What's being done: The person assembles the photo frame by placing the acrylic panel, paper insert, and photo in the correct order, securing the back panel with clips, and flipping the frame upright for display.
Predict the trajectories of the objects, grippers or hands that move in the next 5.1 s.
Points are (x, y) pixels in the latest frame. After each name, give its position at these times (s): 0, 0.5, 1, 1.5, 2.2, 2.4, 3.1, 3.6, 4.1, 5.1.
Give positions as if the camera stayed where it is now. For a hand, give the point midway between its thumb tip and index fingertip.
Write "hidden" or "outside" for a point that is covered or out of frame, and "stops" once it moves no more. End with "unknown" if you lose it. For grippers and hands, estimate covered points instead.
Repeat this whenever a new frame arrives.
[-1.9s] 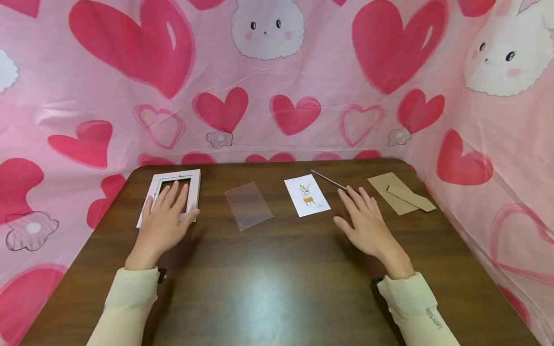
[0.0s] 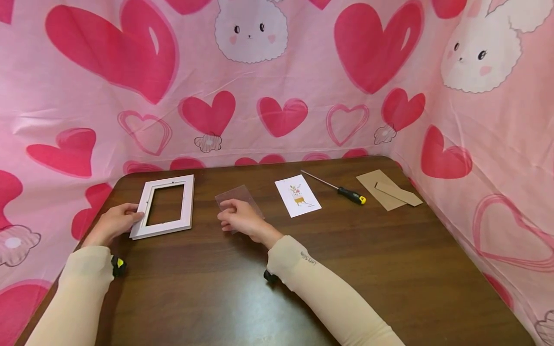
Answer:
white photo frame: (165, 205) (179, 207) (189, 208) (199, 208) (215, 207) (219, 207) (229, 209) (237, 210) (243, 212) (243, 213)
clear acrylic panel: (238, 203) (238, 203) (238, 203) (248, 207) (259, 208) (261, 208) (272, 211) (280, 212) (287, 215) (288, 217)
white cartoon photo print: (298, 195) (298, 195) (298, 195) (298, 195) (298, 195) (298, 195) (301, 195) (307, 196) (311, 196) (310, 191)
left hand: (133, 213) (150, 214) (161, 213) (173, 214) (191, 214) (194, 214) (205, 218) (213, 219) (218, 221) (218, 222)
right hand: (217, 213) (210, 220) (208, 222) (219, 218) (237, 213) (242, 213) (253, 215) (261, 217) (267, 218) (278, 207)

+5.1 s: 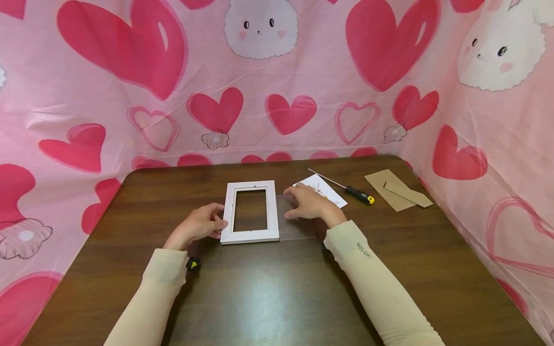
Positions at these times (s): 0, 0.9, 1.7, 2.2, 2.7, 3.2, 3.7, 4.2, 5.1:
clear acrylic panel: (295, 216) (296, 215) (298, 210) (296, 211) (295, 204) (289, 191) (271, 190) (262, 194) (253, 200)
right hand: (285, 206) (291, 206) (291, 199) (286, 194) (287, 184) (284, 167) (275, 163) (265, 168) (249, 175)

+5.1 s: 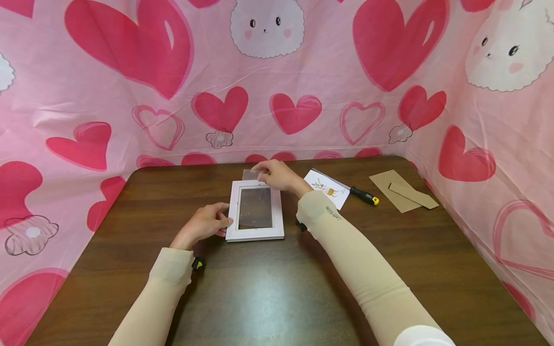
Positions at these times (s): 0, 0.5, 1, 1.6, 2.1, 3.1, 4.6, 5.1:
right hand: (254, 174) (251, 176) (252, 179) (254, 185) (254, 188) (252, 190) (312, 182) (319, 192)

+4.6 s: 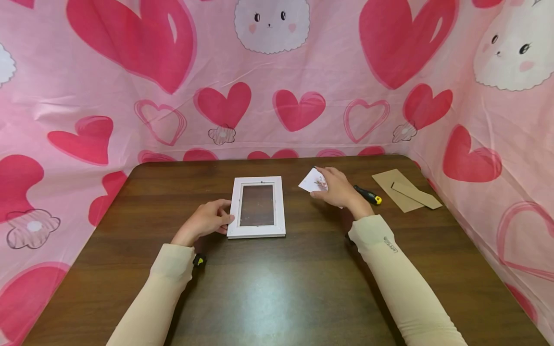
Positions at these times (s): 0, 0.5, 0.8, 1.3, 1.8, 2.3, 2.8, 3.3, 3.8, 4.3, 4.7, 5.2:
white cartoon photo print: (321, 185) (321, 186) (322, 185) (321, 190) (318, 192) (318, 193) (321, 189) (322, 185) (322, 181) (311, 184) (293, 180) (271, 173)
right hand: (315, 181) (321, 190) (322, 195) (324, 199) (323, 200) (323, 201) (325, 199) (330, 187) (331, 183) (324, 180) (307, 180) (282, 180)

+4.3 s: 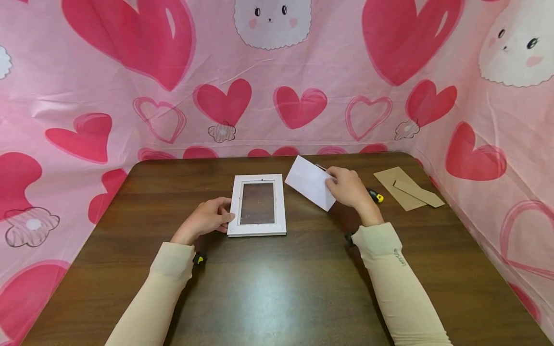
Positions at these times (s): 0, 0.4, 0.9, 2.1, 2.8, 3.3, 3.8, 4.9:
white cartoon photo print: (313, 183) (294, 178) (271, 171) (259, 191) (257, 197) (257, 198) (256, 200) (257, 203)
right hand: (326, 178) (309, 179) (283, 178) (270, 194) (268, 198) stops

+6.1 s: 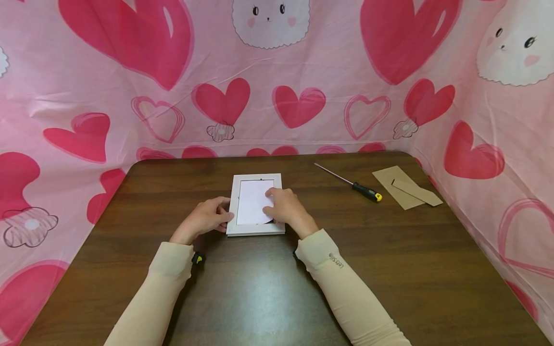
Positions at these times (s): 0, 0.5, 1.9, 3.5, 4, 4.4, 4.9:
brown back panel with stand: (403, 187) (403, 187) (402, 188) (402, 189) (404, 185) (395, 174) (384, 160)
right hand: (264, 202) (264, 202) (386, 166) (420, 192) (423, 189) unknown

